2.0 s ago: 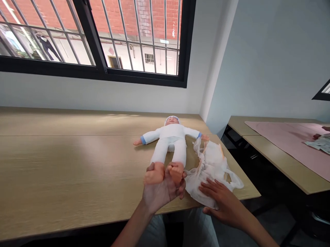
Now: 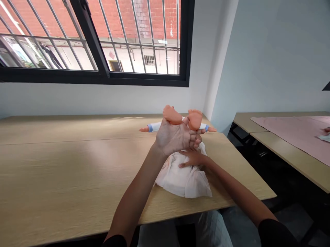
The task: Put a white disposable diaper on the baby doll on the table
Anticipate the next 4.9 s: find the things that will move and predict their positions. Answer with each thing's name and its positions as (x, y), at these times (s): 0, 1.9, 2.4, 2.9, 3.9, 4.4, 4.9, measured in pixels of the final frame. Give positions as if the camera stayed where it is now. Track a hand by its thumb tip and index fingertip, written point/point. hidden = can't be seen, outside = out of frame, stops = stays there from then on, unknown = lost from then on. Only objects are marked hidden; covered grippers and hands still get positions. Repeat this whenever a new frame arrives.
baby doll in white outfit: (178, 130) (181, 138) (181, 136) (180, 141) stops
white disposable diaper: (184, 172) (181, 165) (181, 166) (181, 167) (182, 168) (182, 169) (181, 166)
left hand: (177, 109)/(194, 119) (180, 169)/(197, 179) (180, 165)/(195, 172) (179, 185)/(191, 197) unknown

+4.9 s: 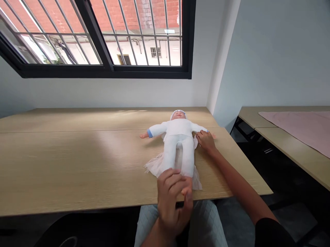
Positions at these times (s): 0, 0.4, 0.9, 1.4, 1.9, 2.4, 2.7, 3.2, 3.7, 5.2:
white disposable diaper: (178, 158) (179, 154) (178, 158) (178, 156) (179, 160) (180, 159) (181, 159) (181, 158) (180, 159) (178, 165)
left hand: (186, 188)/(187, 182) (200, 153)/(199, 153) (196, 145)/(198, 141) (199, 147)/(198, 143) (176, 164)/(172, 150) (174, 168)/(170, 151) (173, 169)/(170, 151) (172, 169)/(168, 151) (173, 169)/(169, 151) (166, 170)/(164, 150)
right hand: (197, 135)/(196, 137) (198, 140)/(195, 137) (205, 142)/(202, 138) (205, 142)/(203, 140) (196, 138)/(196, 139) (204, 150)/(200, 148) (195, 149)/(195, 146) (204, 139)/(199, 137) (199, 138)/(198, 139) (189, 178)/(183, 172)

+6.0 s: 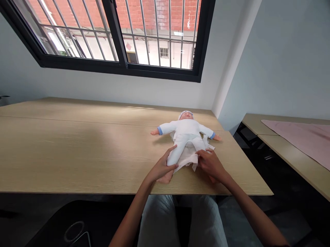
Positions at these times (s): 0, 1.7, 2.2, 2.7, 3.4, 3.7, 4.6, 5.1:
white disposable diaper: (188, 156) (190, 135) (190, 135) (189, 136) stops
left hand: (179, 165)/(177, 146) (181, 126)/(179, 128) (173, 122)/(174, 129) (175, 127)/(173, 128) (190, 129)/(186, 126) (190, 131)/(186, 125) (190, 133)/(186, 126) (191, 134)/(187, 127)

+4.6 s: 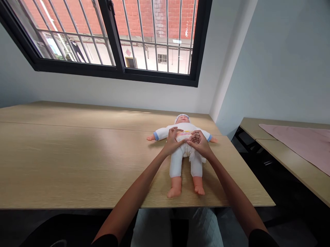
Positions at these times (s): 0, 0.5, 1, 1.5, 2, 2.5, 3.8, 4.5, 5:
white disposable diaper: (186, 144) (186, 144) (186, 144) (187, 143) (180, 141) stops
left hand: (187, 139)/(183, 131) (187, 140)/(183, 132) (187, 140)/(184, 133) (182, 135)/(184, 134) (202, 139)/(203, 141) (200, 149)/(201, 151) (202, 145)/(202, 143) (199, 141)/(201, 139) (197, 141)/(201, 138)
right hand: (187, 142)/(192, 135) (188, 142)/(192, 137) (188, 142)/(192, 139) (196, 135)/(200, 133) (201, 161)/(204, 162) (205, 148)/(207, 152) (204, 143)/(207, 142) (198, 148)/(201, 147) (198, 148)/(196, 145)

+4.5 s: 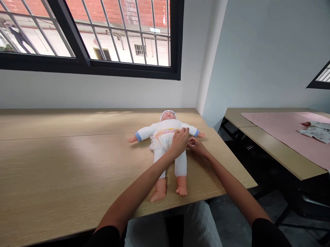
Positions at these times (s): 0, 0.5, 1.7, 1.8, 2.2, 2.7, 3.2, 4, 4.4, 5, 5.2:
left hand: (186, 138)/(187, 135) (183, 138)/(187, 134) (189, 142)/(189, 144) (188, 143)/(189, 146) (189, 144)/(189, 145) (191, 147)/(191, 150) (191, 146)/(190, 147) (196, 148)/(191, 134) (158, 134)/(157, 133) (153, 144)/(152, 142) (150, 140)/(149, 141)
right hand: (186, 144)/(188, 143) (186, 144)/(183, 142) (189, 134)/(196, 133) (189, 134)/(197, 134) (189, 130)/(196, 131) (176, 130)/(181, 127) (175, 130)/(177, 128) (182, 114)/(182, 116) (182, 114)/(181, 116) (176, 118)/(177, 119) (173, 122)/(173, 123)

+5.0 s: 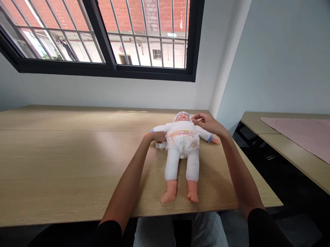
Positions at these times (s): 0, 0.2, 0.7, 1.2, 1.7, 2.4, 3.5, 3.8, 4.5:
left hand: (166, 143)/(166, 142) (165, 139)/(163, 140) (171, 132)/(165, 137) (166, 142)/(165, 136) (164, 137)/(163, 132) (180, 133)/(178, 131) (183, 134)/(181, 132) (179, 130)/(177, 130) (153, 140)/(150, 137)
right hand: (192, 120)/(192, 121) (188, 124)/(188, 124) (164, 148)/(162, 141) (165, 146)/(164, 140) (165, 146)/(163, 139) (176, 144)/(173, 132) (214, 115)/(213, 109) (214, 116)/(213, 111) (212, 142)/(210, 139)

